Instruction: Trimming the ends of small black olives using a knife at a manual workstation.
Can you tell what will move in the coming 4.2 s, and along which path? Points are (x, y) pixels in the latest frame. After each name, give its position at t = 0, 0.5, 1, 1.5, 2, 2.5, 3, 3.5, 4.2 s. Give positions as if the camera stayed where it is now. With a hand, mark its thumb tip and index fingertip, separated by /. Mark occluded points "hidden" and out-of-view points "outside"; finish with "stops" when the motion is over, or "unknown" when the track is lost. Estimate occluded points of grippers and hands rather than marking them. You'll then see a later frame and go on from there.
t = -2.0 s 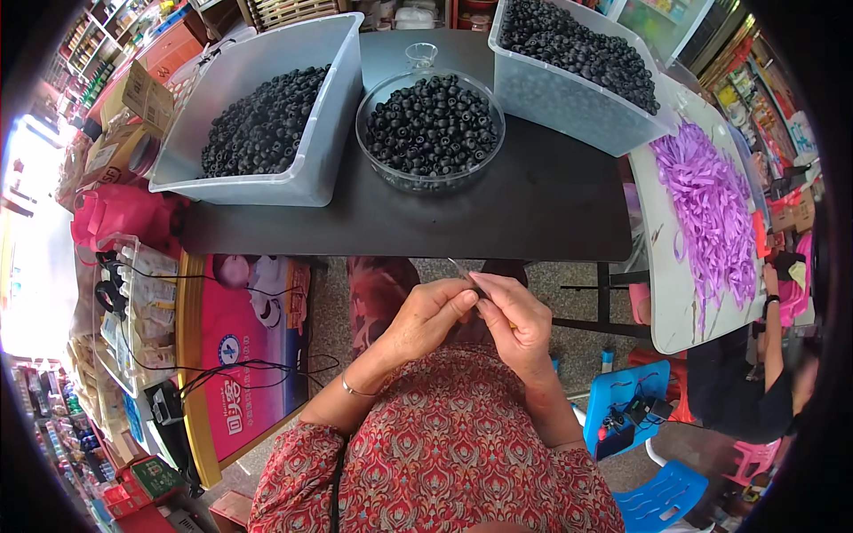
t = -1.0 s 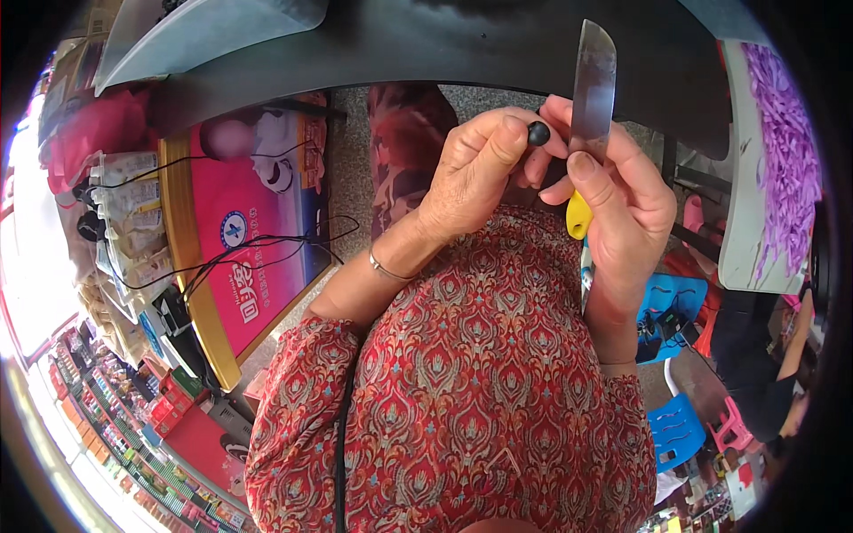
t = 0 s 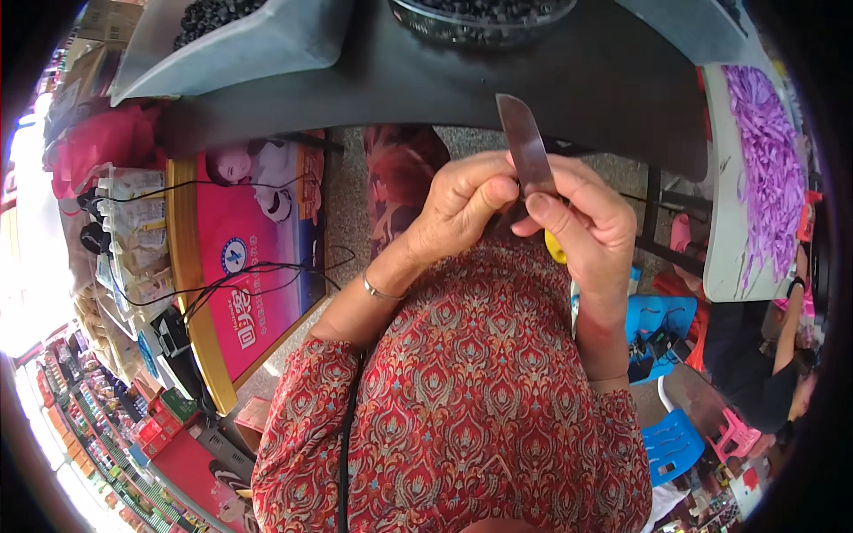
yellow-handled knife: (534, 180) (586, 165) (583, 172) (587, 202) (588, 202) (601, 210) (658, 177) (649, 179) (630, 168)
small black olive: hidden hidden hidden hidden hidden outside (600, 120) (607, 171) (597, 178)
left hand: (518, 188)/(535, 187) (499, 161)/(482, 138) outside outside outside outside (594, 137)/(612, 108) (596, 181)/(620, 151) (585, 188)/(606, 157)
right hand: (539, 196)/(526, 167) (576, 181)/(567, 152) (578, 180)/(569, 156) (581, 212)/(575, 187) (583, 213)/(577, 187) (594, 219)/(590, 190) (644, 193)/(648, 158) (639, 197)/(649, 155) (620, 188)/(624, 154)

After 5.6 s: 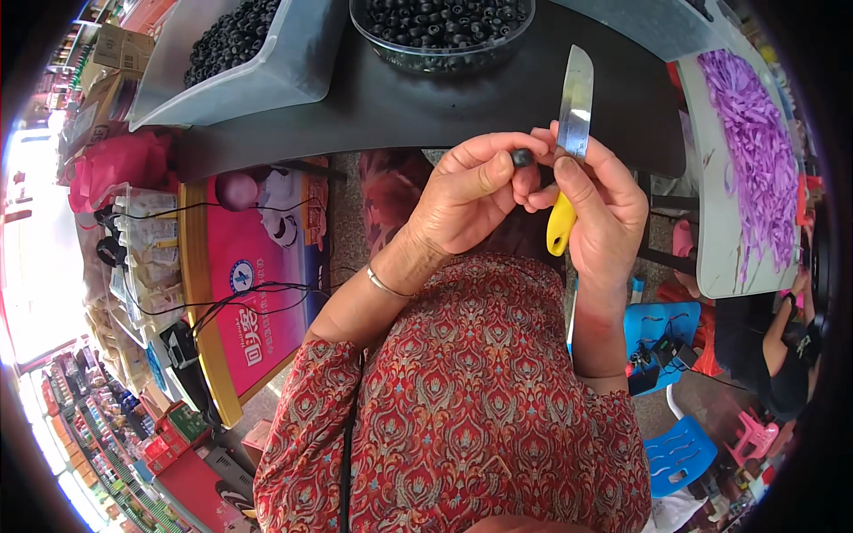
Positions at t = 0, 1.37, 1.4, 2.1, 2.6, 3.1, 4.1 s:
yellow-handled knife: (572, 149) (559, 171) (561, 171) (573, 166) (581, 163) (556, 178) (603, 139)
small black olive: hidden hidden hidden hidden (497, 9) (517, 168) (543, 115)
left hand: (500, 160)/(536, 145) (439, 30)/(437, 28) (440, 32)/(436, 30) (458, 40)/(452, 26) (488, 25)/(483, 13) (510, 172)/(527, 149) (542, 129)/(556, 105)
right hand: (565, 163)/(555, 133) (554, 178)/(547, 154) (555, 179)/(547, 155) unknown

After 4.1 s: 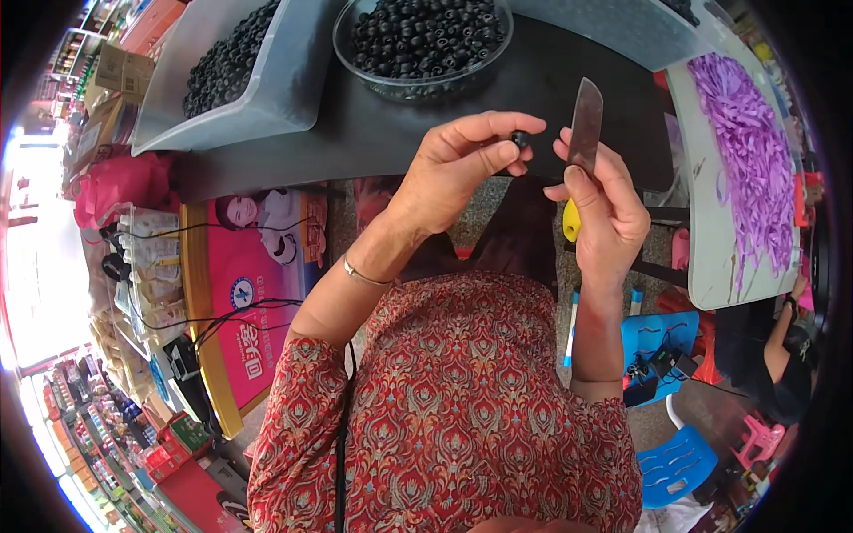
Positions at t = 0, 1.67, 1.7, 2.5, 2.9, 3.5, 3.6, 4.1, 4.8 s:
yellow-handled knife: (581, 160) (536, 179) (534, 184) (532, 176) (543, 176) (514, 180) (524, 174) (551, 180) (540, 193)
small black olive: (520, 139) (512, 190) (509, 188) (509, 193) (499, 188) (497, 187) (501, 191) (273, 58) hidden
left hand: (518, 153)/(534, 127) (508, 199)/(516, 172) (508, 198)/(515, 171) (504, 201)/(515, 175) (488, 196)/(514, 175) (497, 194)/(508, 166) (498, 199)/(509, 174) (280, 69)/(268, 39) (424, 35)/(417, 31)
right hand: (573, 172)/(572, 144) (531, 196)/(523, 169) (531, 199)/(523, 171) (528, 193)/(520, 166) (537, 191)/(527, 163) (516, 196)/(511, 164) (520, 194)/(515, 164) (547, 185)/(541, 159) (538, 198)/(531, 175)

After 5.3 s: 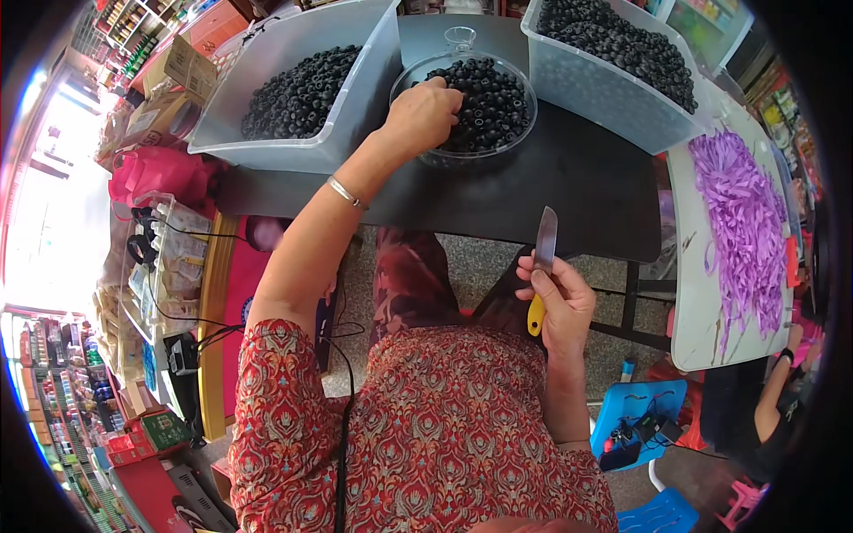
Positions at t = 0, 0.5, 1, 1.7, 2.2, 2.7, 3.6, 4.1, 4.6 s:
yellow-handled knife: (542, 268) (543, 270) (562, 249) (528, 264) (546, 265) (532, 262) (531, 266) (528, 261) (525, 259)
small black olive: hidden (478, 107) (522, 238) (511, 241) (524, 267) (513, 266) (508, 273) stops
left hand: (454, 120)/(448, 113) (472, 121)/(478, 110) (512, 244)/(527, 225) (506, 250)/(512, 228) (513, 266)/(528, 250) (506, 273)/(518, 252) (504, 281)/(515, 264) stops
right hand: (539, 273)/(536, 252) (539, 272)/(536, 254) (552, 261)/(554, 238) (525, 271)/(527, 249) (540, 276)/(541, 251) (529, 275)/(529, 251) (530, 277)/(523, 258) (526, 273)/(521, 256) (524, 270)/(519, 251)

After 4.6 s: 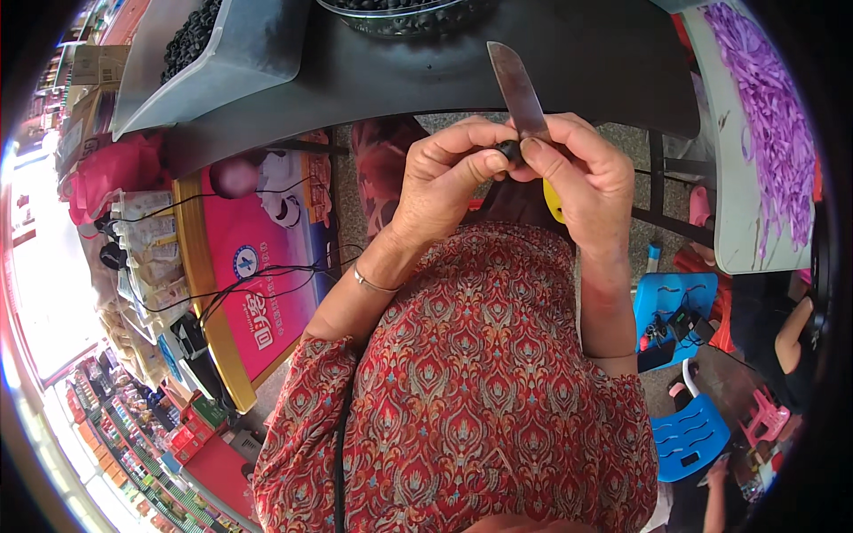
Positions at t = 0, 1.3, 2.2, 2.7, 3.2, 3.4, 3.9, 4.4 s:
yellow-handled knife: (532, 131) (558, 131) (549, 145) (554, 140) (560, 135) (563, 133) (566, 114) (582, 125)
small black olive: (509, 151) (461, 96) hidden hidden hidden hidden hidden hidden
small black olive: hidden hidden hidden hidden outside (468, 16) (524, 98) (515, 115)
left hand: (504, 162)/(514, 135) (463, 115)/(460, 80) outside (394, 1)/outside outside (453, 28)/(466, 7) (516, 112)/(526, 84) (519, 136)/(531, 95)
right hand: (533, 146)/(520, 121) (554, 138)/(541, 113) (550, 146)/(540, 125) unknown

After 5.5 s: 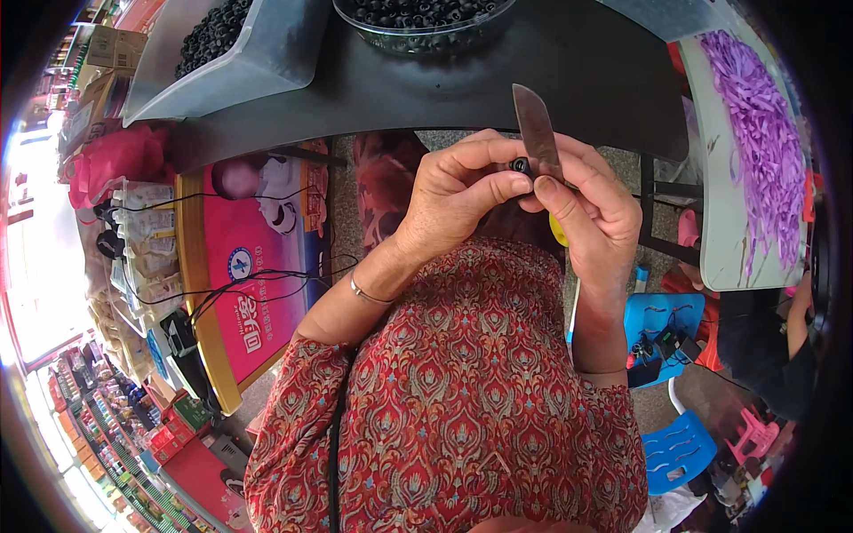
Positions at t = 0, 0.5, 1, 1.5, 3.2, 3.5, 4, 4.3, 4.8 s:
yellow-handled knife: (544, 164) (549, 161) (550, 153) (552, 156) (547, 171) (567, 177) (567, 166) (571, 134) (562, 143)
small black olive: hidden hidden hidden hidden hidden hidden outside (506, 90) (524, 136)
left hand: (524, 183)/(536, 149) (520, 182)/(534, 153) (513, 186)/(529, 155) (503, 183)/(529, 154) outside (466, 27)/(467, 11) (468, 11)/outside (489, 91)/(513, 73) (516, 152)/(527, 119)
right hand: (548, 179)/(539, 148) (546, 175)/(537, 147) (546, 167)/(535, 144) (548, 172)/(537, 145) (546, 174)/(538, 152) (566, 179)/(557, 159) (564, 167)/(558, 147) (564, 144)/(560, 114) (556, 157)/(550, 125)

